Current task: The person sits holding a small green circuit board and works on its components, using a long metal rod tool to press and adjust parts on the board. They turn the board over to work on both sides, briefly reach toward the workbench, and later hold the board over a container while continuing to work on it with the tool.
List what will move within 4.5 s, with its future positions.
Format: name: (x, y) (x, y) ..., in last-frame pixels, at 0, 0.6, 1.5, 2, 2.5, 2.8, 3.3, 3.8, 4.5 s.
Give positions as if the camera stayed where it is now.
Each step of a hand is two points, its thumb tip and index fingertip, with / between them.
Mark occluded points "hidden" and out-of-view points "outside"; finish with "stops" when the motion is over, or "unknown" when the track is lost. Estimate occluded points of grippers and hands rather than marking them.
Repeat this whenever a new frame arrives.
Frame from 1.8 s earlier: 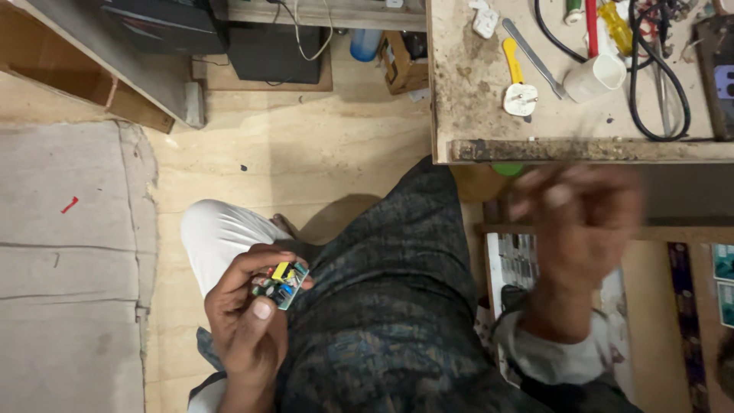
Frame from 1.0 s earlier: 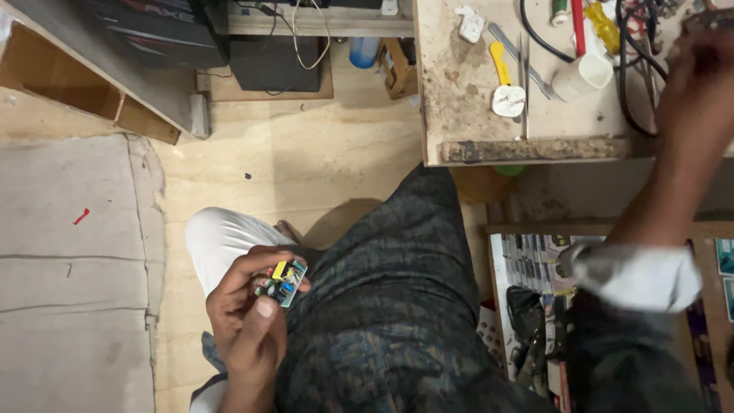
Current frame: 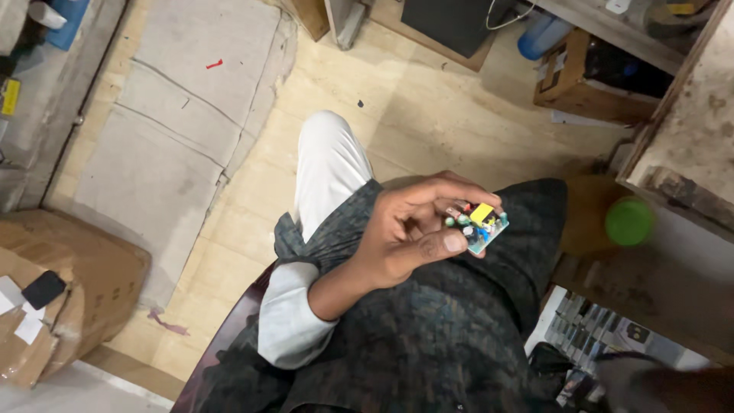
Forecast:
small green circuit board: (479, 225) (455, 208) (448, 221) (433, 223) (427, 219) (430, 221) (427, 206) (439, 214) (446, 217)
long metal tweezers: hidden (538, 235) (612, 261) (574, 234) (556, 226) (557, 221) (554, 218) (544, 244) (552, 252)
left hand: (461, 238)/(486, 203) (444, 223)/(458, 189) (439, 207)/(454, 205) (470, 227)/(472, 224) (463, 220)/(460, 216) (466, 215)/(460, 210) (458, 200)/(462, 200) (431, 194)/(457, 198) (443, 204)/(465, 198)
right hand: (704, 253)/(717, 239) (520, 239)/(534, 226) (562, 260)/(552, 253) (520, 238)/(516, 227) (507, 229)/(519, 191) (510, 220)/(533, 207) (516, 213)/(512, 213) (496, 228)/(497, 223) (500, 231)/(506, 224)

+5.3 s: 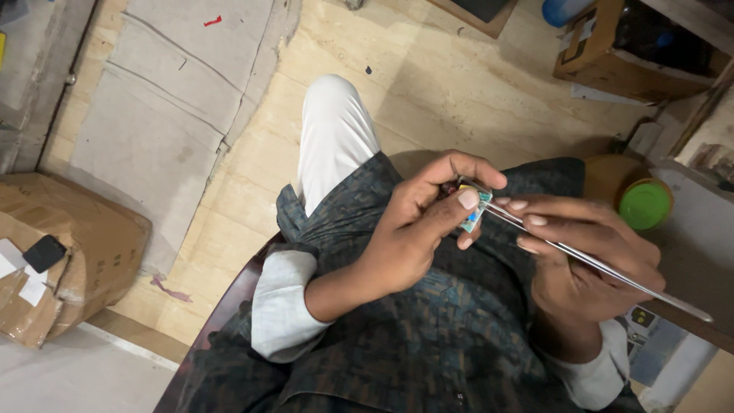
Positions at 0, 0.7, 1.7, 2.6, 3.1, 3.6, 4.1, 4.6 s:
small green circuit board: (474, 205) (482, 211) (481, 213) (489, 209) (480, 208) (483, 211) (482, 212) (485, 219)
long metal tweezers: (598, 263) (604, 269) (580, 279) (570, 292) (609, 272) (606, 277) (618, 280) (605, 282)
left hand: (474, 195)/(497, 182) (475, 191)/(502, 178) (480, 200)/(502, 189) (483, 200)/(515, 195) (480, 201)/(496, 203) (481, 206)/(502, 191) (481, 204)/(495, 195) (484, 213)/(493, 204)
right hand: (523, 222)/(533, 218) (541, 234)/(557, 225) (523, 239)/(545, 236) (518, 241)/(543, 240) (549, 246)/(566, 235) (546, 245)/(574, 235) (565, 250)/(580, 242) (551, 249)/(575, 248)

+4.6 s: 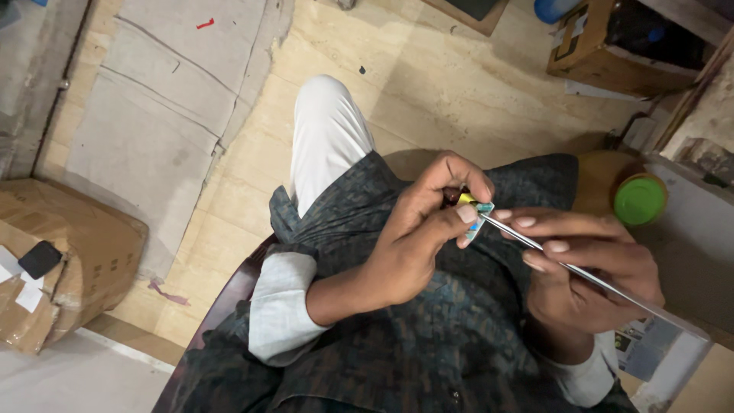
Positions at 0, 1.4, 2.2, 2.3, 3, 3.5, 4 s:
small green circuit board: (474, 216) (473, 211) (454, 194) (452, 192) (451, 209) (433, 200) (433, 199)
long metal tweezers: (592, 276) (575, 284) (577, 194) (578, 189) (591, 175) (574, 167) (573, 175)
left hand: (472, 210)/(481, 201) (470, 205)/(485, 192) (449, 183)/(474, 176) (447, 181)/(473, 174) (454, 183)/(475, 192) (472, 195)/(466, 194) (471, 191)/(464, 190)
right hand: (538, 244)/(562, 243) (512, 240)/(535, 241) (548, 194)/(552, 178) (547, 187)/(553, 172) (556, 186)/(597, 122) (522, 181)/(579, 113) (516, 185)/(565, 119)

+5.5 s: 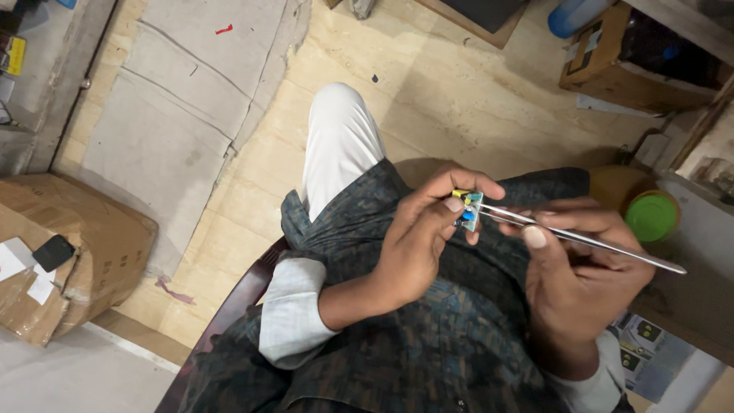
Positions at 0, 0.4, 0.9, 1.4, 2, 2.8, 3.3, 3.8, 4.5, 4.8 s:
small green circuit board: (467, 209) (471, 213) (478, 218) (483, 221) (488, 223) (480, 215) (475, 215) (469, 212) (474, 210) (474, 208)
long metal tweezers: (581, 239) (579, 252) (584, 255) (582, 258) (581, 259) (570, 261) (578, 255) (589, 261) (591, 264) (582, 273)
left hand: (459, 199)/(494, 189) (462, 199)/(501, 196) (464, 211)/(513, 184) (477, 206)/(517, 186) (480, 214)/(480, 209) (478, 205)/(476, 190) (464, 198)/(468, 186) (462, 194)/(470, 187) (468, 192)/(474, 184) (456, 198)/(473, 188)
right hand: (532, 225)/(545, 225) (520, 227)/(533, 230) (529, 233)/(550, 223) (522, 232)/(549, 230) (535, 237)/(572, 234) (518, 230)/(556, 234) (531, 232)/(569, 226) (543, 242)/(573, 238) (545, 241)/(575, 237) (531, 252)/(562, 244)

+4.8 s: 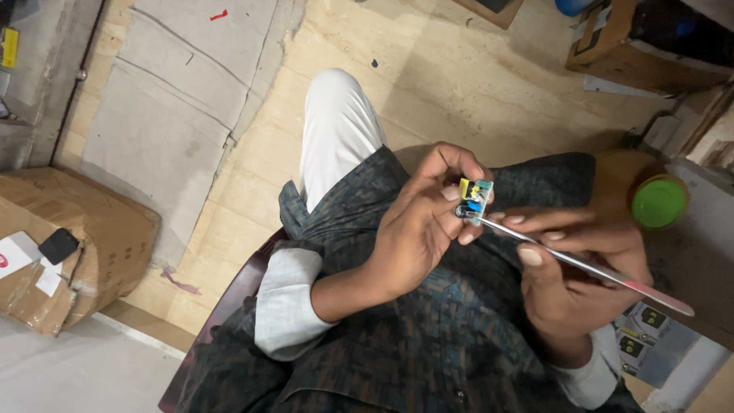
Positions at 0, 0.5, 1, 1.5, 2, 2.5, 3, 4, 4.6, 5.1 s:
small green circuit board: (474, 197) (469, 178) (468, 179) (462, 182) (452, 150) (461, 147) (463, 179) (469, 193) (475, 197) (476, 196)
long metal tweezers: (585, 264) (608, 212) (598, 208) (588, 178) (573, 153) (590, 166) (609, 222) (614, 218) (617, 255) (620, 258)
left hand: (455, 188)/(472, 176) (472, 195)/(470, 157) (476, 194)/(477, 154) (494, 212)/(490, 196) (489, 168)/(480, 165) (473, 157)/(466, 114) (462, 195)/(457, 140) (469, 207)/(478, 158) (486, 219)/(499, 172) (484, 216)/(497, 171)
right hand: (532, 242)/(564, 234) (578, 210)/(632, 165) (549, 205)/(611, 158) (535, 188)/(586, 126) (527, 162)/(564, 112) (568, 163)/(572, 163) (543, 210)/(551, 206) (533, 205)/(540, 203) (537, 219)/(547, 224) (528, 229)/(551, 222)

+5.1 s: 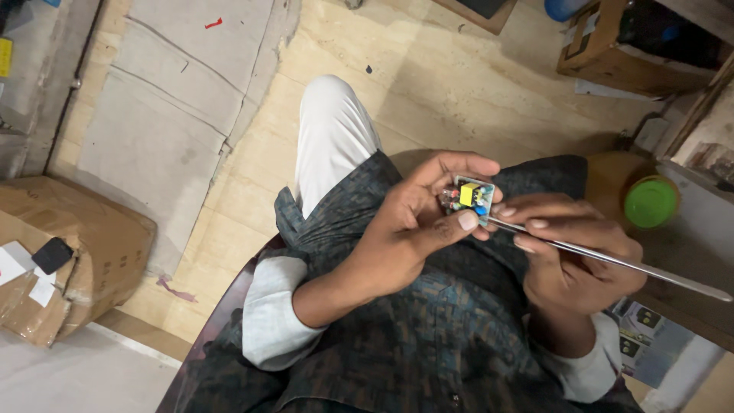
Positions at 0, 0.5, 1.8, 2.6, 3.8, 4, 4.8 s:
long metal tweezers: (610, 258) (601, 265) (600, 262) (593, 249) (590, 269) (586, 262) (584, 249)
left hand: (477, 219)/(489, 174) (482, 225)/(492, 174) (481, 220)/(501, 173) (481, 218)/(498, 172) (480, 226)/(503, 171) (484, 223)/(504, 174) (484, 217)/(504, 163)
right hand: (520, 231)/(542, 224) (522, 232)/(540, 233) (515, 234)/(541, 227) (511, 226)/(538, 220) (514, 227)/(538, 232) (520, 230)/(536, 232) (512, 215)/(536, 219)

